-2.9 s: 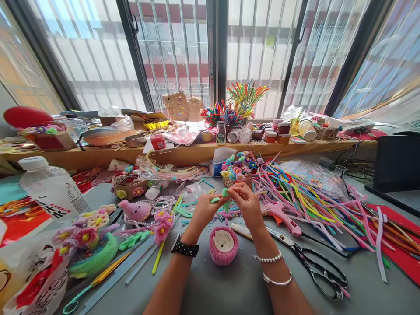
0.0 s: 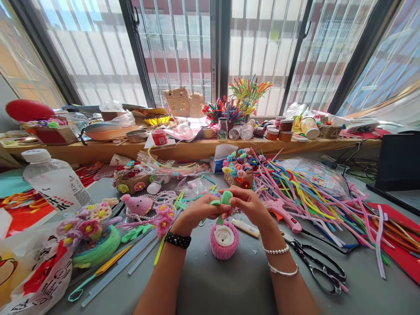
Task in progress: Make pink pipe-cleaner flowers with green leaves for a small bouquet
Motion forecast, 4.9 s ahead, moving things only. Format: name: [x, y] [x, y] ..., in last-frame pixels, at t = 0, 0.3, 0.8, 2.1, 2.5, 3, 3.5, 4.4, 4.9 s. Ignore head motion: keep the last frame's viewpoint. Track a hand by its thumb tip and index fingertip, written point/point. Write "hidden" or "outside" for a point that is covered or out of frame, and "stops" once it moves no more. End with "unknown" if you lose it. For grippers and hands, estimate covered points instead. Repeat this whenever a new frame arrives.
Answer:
folded green pipe-cleaner leaf: [225, 202] [227, 203] [227, 201] [228, 194] [230, 197] [235, 197] [235, 196] [233, 190] [232, 187]
folded green pipe-cleaner leaf: [215, 203] [217, 204] [216, 202] [216, 198] [216, 199] [222, 200] [223, 200] [217, 198] [213, 194]
left hand: [232, 208]/[224, 221] [234, 210]/[228, 221] [232, 207]/[233, 217] [230, 196]/[224, 212] [233, 197]/[226, 216] [238, 197]/[235, 214] [239, 197]/[235, 214] [235, 196]/[233, 207] [229, 195]/[227, 201]
right hand: [230, 199]/[226, 202] [232, 203]/[226, 206] [230, 200]/[227, 201] [231, 185]/[230, 191] [241, 186]/[231, 188] [245, 183]/[234, 191] [242, 182]/[233, 189] [238, 181]/[233, 182] [241, 179]/[239, 182]

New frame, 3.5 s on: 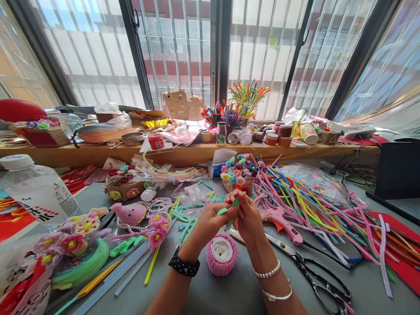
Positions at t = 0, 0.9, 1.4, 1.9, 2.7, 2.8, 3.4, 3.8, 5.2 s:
folded green pipe-cleaner leaf: [234, 208] [232, 201] [231, 197] [232, 199] [233, 198] [232, 199] [228, 206] [229, 203] [231, 197]
folded green pipe-cleaner leaf: [222, 212] [216, 209] [211, 205] [207, 205] [214, 209] [211, 208] [208, 207] [212, 206] [210, 203]
left hand: [239, 209]/[235, 228] [235, 207]/[232, 219] [228, 206]/[226, 212] [224, 205]/[224, 206] [228, 207]/[226, 212] [226, 204]/[224, 210] [228, 210]/[227, 212] [232, 206]/[225, 213] [230, 202]/[228, 202]
right hand: [242, 193]/[232, 200] [238, 192]/[233, 191] [241, 189]/[239, 191] [240, 190]/[238, 193] [243, 189]/[241, 193] [240, 190]/[238, 194] [232, 198]/[231, 202] [230, 198]/[233, 205] [235, 194]/[237, 198]

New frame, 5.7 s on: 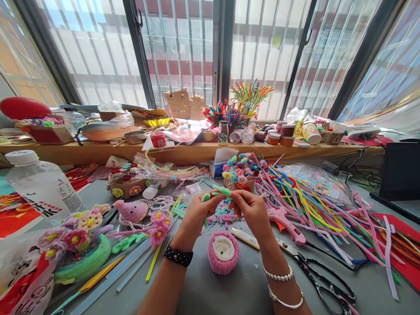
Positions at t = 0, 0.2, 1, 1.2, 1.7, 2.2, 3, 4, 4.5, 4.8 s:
folded green pipe-cleaner leaf: [223, 191] [224, 189] [225, 188] [224, 189] [225, 189] [223, 189] [225, 189] [219, 234] [221, 216] [224, 209]
folded green pipe-cleaner leaf: [205, 199] [207, 201] [203, 199] [202, 198] [204, 198] [201, 197] [203, 197] [210, 210] [213, 207] [215, 204]
left hand: [225, 196]/[225, 200] [222, 193]/[225, 200] [221, 191]/[222, 190] [220, 190]/[220, 191] [223, 194]/[221, 196] [220, 190]/[217, 194] [224, 192]/[215, 198] [227, 221]/[223, 224] [224, 209]/[225, 212] [222, 202]/[224, 203]
right hand: [232, 196]/[229, 201] [233, 194]/[227, 197] [234, 192]/[229, 197] [232, 194]/[226, 198] [233, 193]/[228, 195] [232, 194]/[225, 196] [231, 193]/[224, 201] [227, 230]/[237, 246] [225, 215]/[228, 231] [226, 206]/[225, 220]

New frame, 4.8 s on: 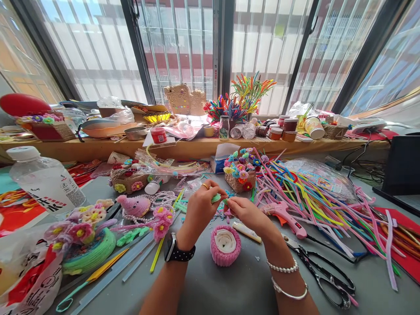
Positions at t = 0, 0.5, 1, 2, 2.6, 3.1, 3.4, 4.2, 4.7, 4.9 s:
folded green pipe-cleaner leaf: [225, 203] [228, 185] [227, 181] [222, 189] [228, 190] [223, 190] [222, 188] [218, 188] [220, 191] [219, 187]
folded green pipe-cleaner leaf: [216, 199] [216, 199] [210, 193] [208, 194] [205, 193] [205, 193] [203, 192] [200, 191] [201, 193] [199, 190]
left hand: [223, 196]/[225, 197] [226, 192]/[228, 191] [226, 188]/[223, 195] [228, 194]/[224, 200] [221, 185]/[219, 193] [225, 189]/[223, 194] [221, 187]/[218, 194] [218, 185]/[214, 196] [218, 187]/[216, 196] [216, 184]/[215, 190]
right hand: [227, 201]/[226, 213] [233, 188]/[232, 198] [234, 187]/[233, 198] [231, 191]/[229, 207] [231, 195]/[226, 189] [231, 191]/[230, 203] [228, 193]/[224, 200] [228, 191]/[225, 203] [227, 193]/[224, 206] [228, 192]/[225, 193]

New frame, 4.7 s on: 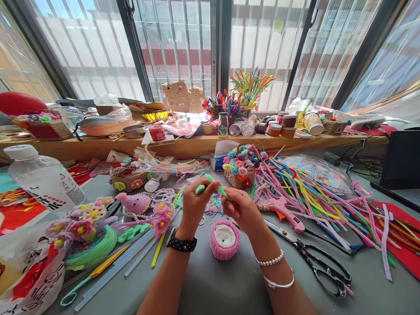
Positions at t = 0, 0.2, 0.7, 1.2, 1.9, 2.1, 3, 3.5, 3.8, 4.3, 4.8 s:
folded green pipe-cleaner leaf: [219, 187] [217, 183] [225, 189] [230, 186] [231, 184] [231, 185] [235, 189] [237, 195] [238, 196] [242, 193] [244, 196]
folded green pipe-cleaner leaf: [199, 190] [198, 187] [200, 189] [214, 193] [218, 194] [218, 195] [218, 196] [219, 200] [219, 200] [224, 200] [227, 202]
left hand: [217, 184]/[215, 193] [215, 180]/[214, 187] [221, 185]/[221, 188] [232, 194]/[229, 200] [231, 193]/[229, 197] [232, 194]/[230, 197] [236, 194]/[232, 205] [238, 198]/[233, 209] [238, 198]/[232, 209] [243, 197]/[239, 209] [244, 197]/[241, 206]
right hand: [226, 189]/[223, 201] [227, 188]/[224, 189] [235, 184]/[233, 188] [232, 188]/[229, 186] [235, 187]/[228, 184] [233, 187]/[228, 185] [239, 183]/[240, 196] [246, 181]/[248, 198] [244, 183]/[244, 197] [254, 182]/[238, 192] [253, 179]/[243, 197]

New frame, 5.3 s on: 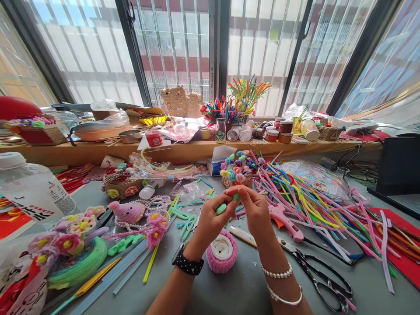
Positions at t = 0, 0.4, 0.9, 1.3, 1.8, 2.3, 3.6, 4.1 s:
folded green pipe-cleaner leaf: [236, 199] [233, 195] [234, 196] [229, 202] [225, 201] [224, 200] [231, 197] [234, 206]
folded green pipe-cleaner leaf: [221, 209] [217, 207] [218, 207] [217, 208] [215, 207] [214, 206] [209, 202] [207, 204]
left hand: [238, 203]/[235, 214] [234, 201]/[233, 210] [234, 206]/[236, 214] [228, 207]/[229, 209] [217, 204]/[221, 201] [210, 205]/[218, 200] [227, 199]/[228, 203] [227, 204]/[222, 214]
right hand: [240, 190]/[228, 195] [243, 189]/[232, 194] [238, 192]/[236, 194] [232, 199]/[229, 195] [229, 203]/[224, 200] [229, 202]/[223, 200] [240, 189]/[241, 203] [242, 195]/[243, 214]

